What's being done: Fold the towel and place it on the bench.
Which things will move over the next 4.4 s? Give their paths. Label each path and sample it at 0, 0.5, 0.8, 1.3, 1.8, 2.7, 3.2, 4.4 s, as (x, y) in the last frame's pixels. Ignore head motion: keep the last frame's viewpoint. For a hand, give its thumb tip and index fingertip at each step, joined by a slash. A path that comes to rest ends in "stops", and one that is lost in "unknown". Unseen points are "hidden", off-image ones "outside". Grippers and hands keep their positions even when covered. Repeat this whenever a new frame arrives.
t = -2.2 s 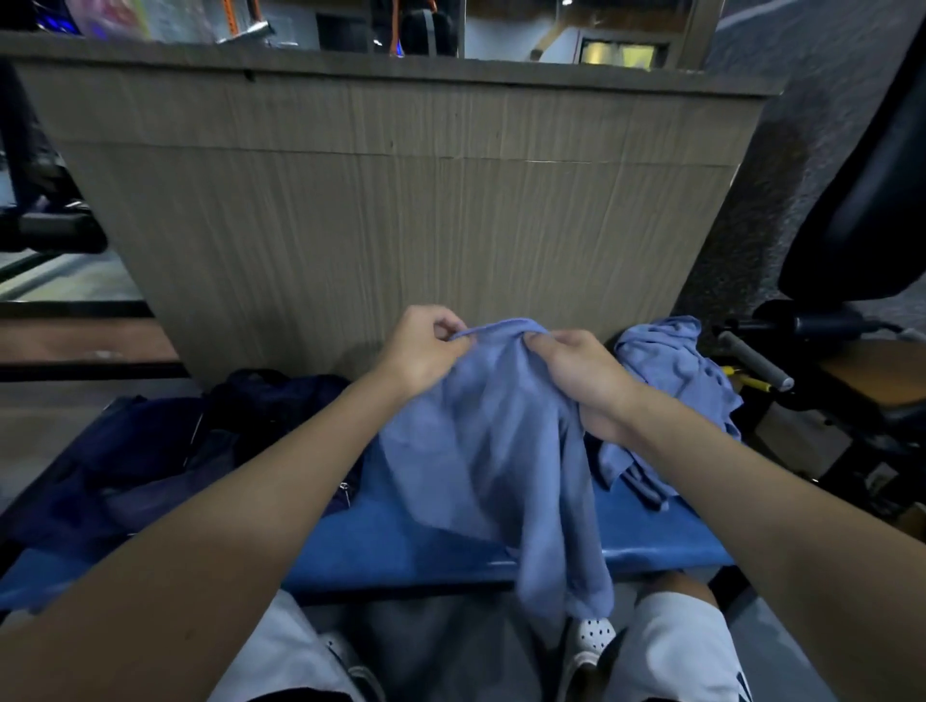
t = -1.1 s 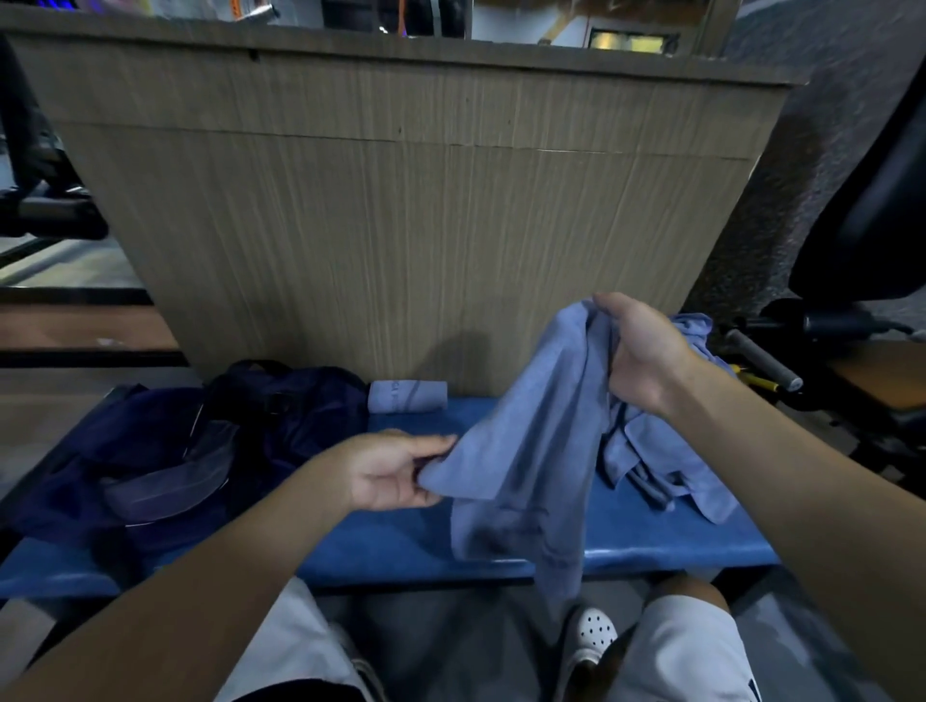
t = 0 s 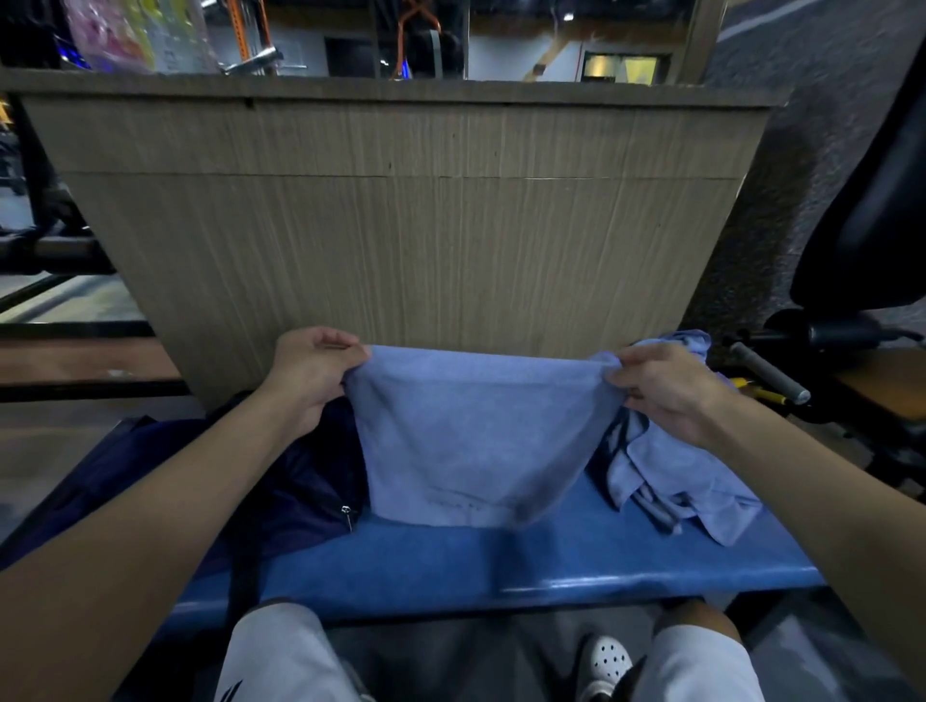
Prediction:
light blue printed towel: (477, 434) (484, 455) (489, 436) (498, 418) (511, 486) (494, 511) (495, 508) (492, 497)
left hand: (369, 353)/(359, 347) (379, 355)/(373, 344) (371, 348)/(367, 337) (367, 330)/(360, 323) (376, 367)/(372, 364) (395, 468)/(405, 469) (411, 572)/(394, 567) (404, 528)/(393, 532)
right hand: (605, 376)/(597, 369) (623, 369)/(611, 357) (638, 371)/(620, 369) (652, 344)/(653, 362) (639, 377)/(637, 396) (570, 477)/(569, 475) (583, 591)/(602, 598) (575, 554)/(577, 568)

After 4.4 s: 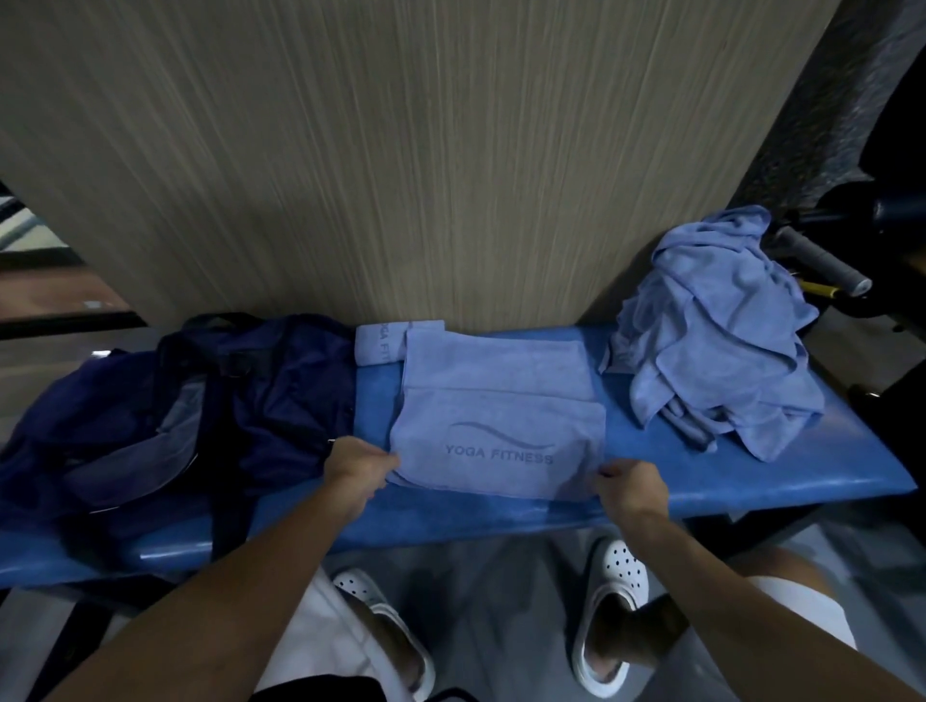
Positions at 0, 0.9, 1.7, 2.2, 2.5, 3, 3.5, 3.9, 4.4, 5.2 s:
light blue printed towel: (498, 420) (498, 377) (489, 383) (485, 392) (486, 397) (495, 355) (502, 317) (507, 403) (505, 491) (498, 391)
left hand: (399, 459)/(386, 464) (391, 366)/(386, 374) (349, 262)/(348, 274) (335, 287)/(333, 296) (336, 299)/(333, 306) (338, 266)/(330, 266) (345, 226)/(335, 226) (374, 389)/(372, 387) (369, 479)/(373, 476) (358, 395)/(359, 391)
right hand: (593, 478)/(596, 493) (610, 383)/(621, 378) (644, 314)/(654, 323) (640, 330)/(643, 328) (643, 313)/(654, 313) (657, 257)/(668, 265) (658, 211)/(685, 209) (656, 360)/(675, 363) (635, 459)/(650, 462) (644, 379)/(663, 381)

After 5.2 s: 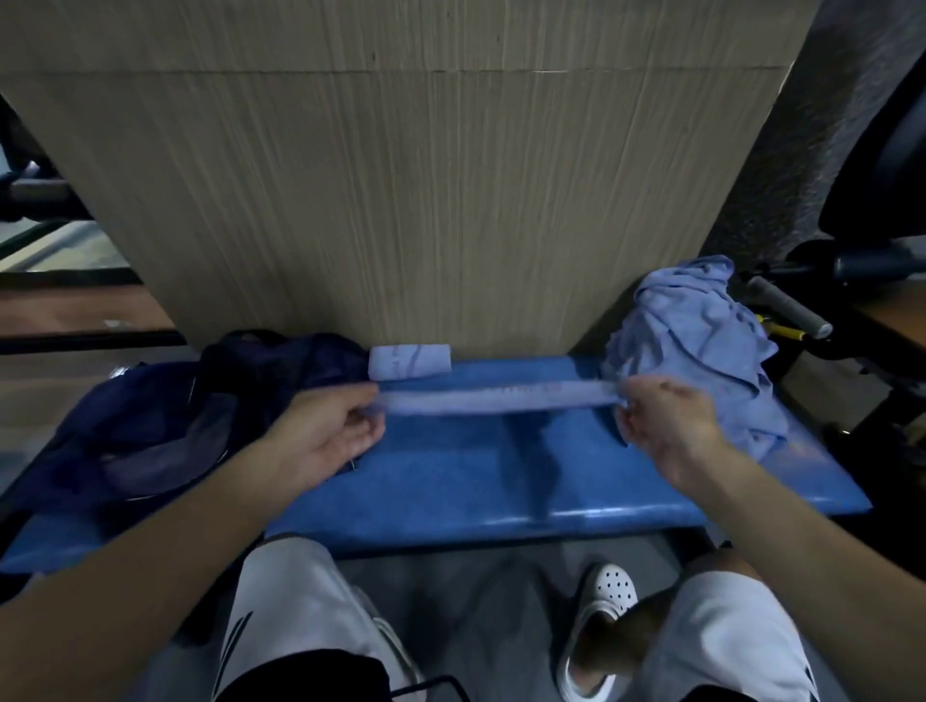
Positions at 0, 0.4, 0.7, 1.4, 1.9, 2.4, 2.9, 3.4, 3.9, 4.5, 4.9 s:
light blue printed towel: (499, 398) (495, 478) (492, 468) (493, 469) (492, 471) (491, 470) (493, 468) (493, 456) (493, 446) (504, 445) (492, 443)
left hand: (382, 394)/(383, 391) (386, 478)/(387, 479) (385, 466)/(402, 447) (390, 432)/(381, 445) (397, 441)/(392, 450) (391, 436)/(389, 445) (389, 428)/(386, 440) (402, 415)/(399, 421) (398, 410)/(399, 417) (447, 427)/(456, 409) (541, 454)/(551, 425)
right hand: (621, 390)/(636, 389) (610, 476)/(620, 479) (593, 465)/(588, 454) (578, 441)/(587, 446) (577, 445)/(583, 446) (586, 429)/(584, 431) (580, 430)/(584, 432) (583, 418)/(580, 424) (583, 404)/(583, 411) (594, 413)/(594, 417) (586, 459)/(591, 439)

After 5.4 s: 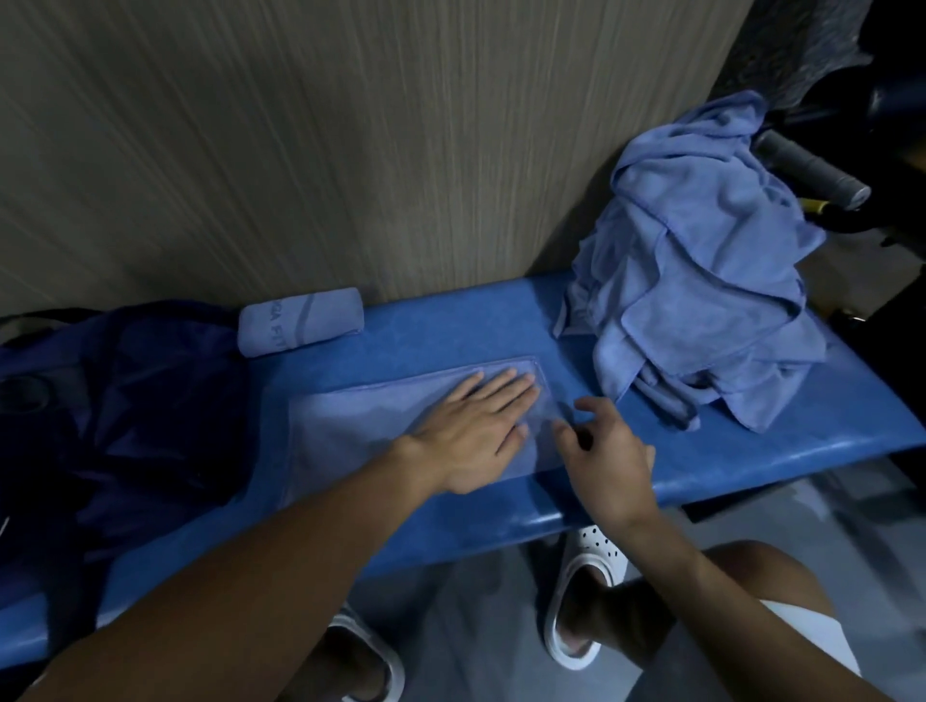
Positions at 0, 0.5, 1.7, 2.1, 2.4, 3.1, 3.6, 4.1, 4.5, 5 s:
light blue printed towel: (420, 431) (421, 434) (415, 440) (411, 436) (404, 441) (403, 441) (411, 442) (402, 440) (395, 439) (383, 443)
left hand: (523, 424)/(537, 376) (520, 424)/(526, 369) (487, 393)/(486, 395) (483, 391)/(482, 387) (466, 388)/(474, 339) (466, 447)/(461, 402) (480, 448)/(457, 396) (453, 388)/(447, 403) (422, 395)/(410, 385) (407, 436)/(394, 387)
right hand: (559, 413)/(576, 396) (545, 446)/(581, 455) (498, 464)/(505, 428) (481, 472)/(473, 464) (505, 504)/(476, 455) (485, 449)/(511, 441) (492, 447)/(504, 436) (466, 481)/(460, 421) (462, 488)/(441, 430) (450, 463)/(454, 430)

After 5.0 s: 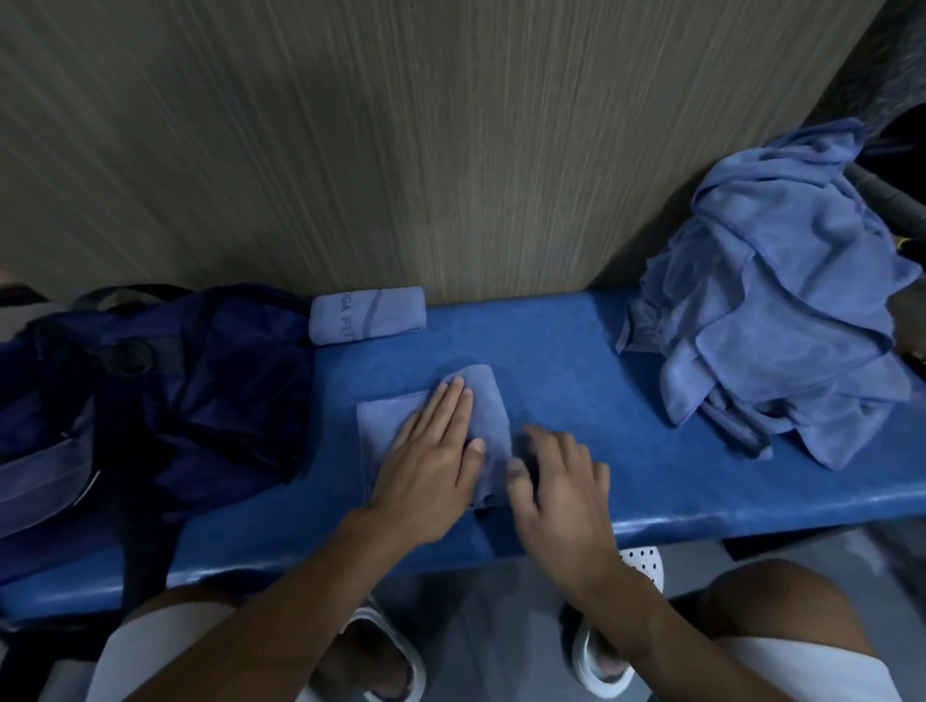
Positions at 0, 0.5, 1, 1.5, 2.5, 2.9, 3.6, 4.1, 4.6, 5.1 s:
light blue printed towel: (449, 439) (456, 436) (439, 437) (409, 449) (400, 466) (404, 451) (401, 442) (381, 401) (372, 364) (367, 359)
left hand: (473, 434)/(459, 385) (459, 450)/(443, 396) (395, 461)/(389, 406) (345, 442)/(353, 433) (363, 456)/(388, 397) (381, 445)/(386, 393) (364, 490)/(409, 438) (382, 467)/(378, 407) (380, 413)/(372, 362) (372, 405)/(368, 353)
right hand: (517, 465)/(516, 433) (473, 470)/(498, 452) (441, 482)/(469, 431) (421, 530)/(407, 449) (385, 491)/(414, 443) (412, 491)/(410, 429) (442, 497)/(435, 450) (443, 444)/(415, 404) (437, 409)/(419, 376) (417, 373)/(403, 357)

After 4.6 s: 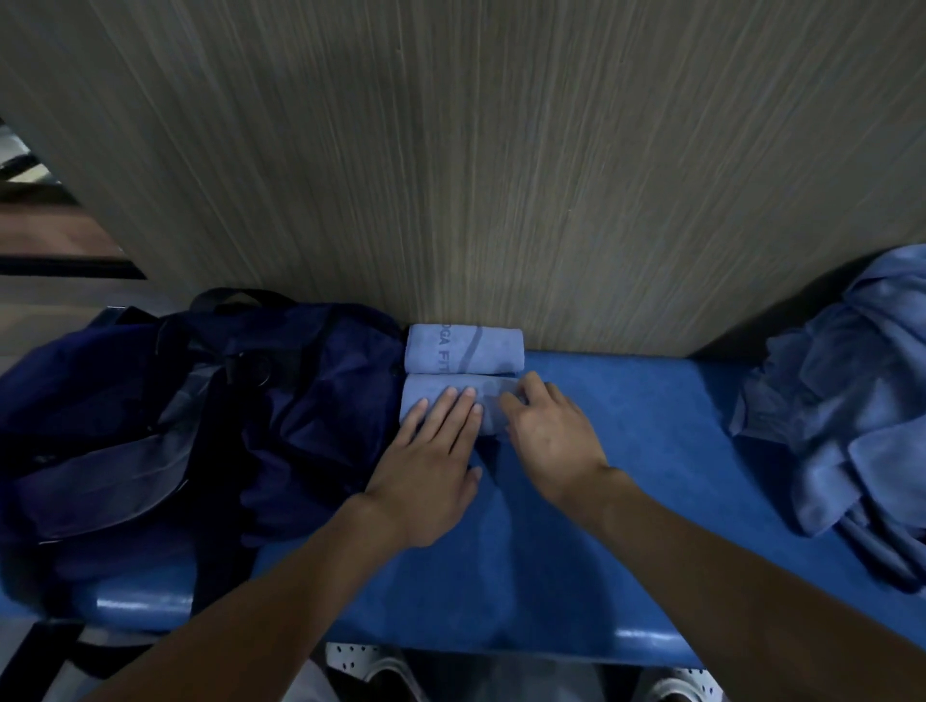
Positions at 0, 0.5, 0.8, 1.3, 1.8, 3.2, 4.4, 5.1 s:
light blue printed towel: hidden hidden hidden hidden outside (898, 490) (579, 596) (690, 498)
left hand: (476, 462)/(469, 404) (468, 452)/(465, 394) (471, 447)/(470, 387) (658, 386)/(636, 365) outside outside (603, 243)/(675, 106) (369, 157)/(363, 150)
right hand: (528, 465)/(516, 427) (512, 423)/(500, 404) (504, 418)/(493, 387) (733, 419)/(731, 401) outside (910, 452)/outside (652, 525)/(585, 551) outside

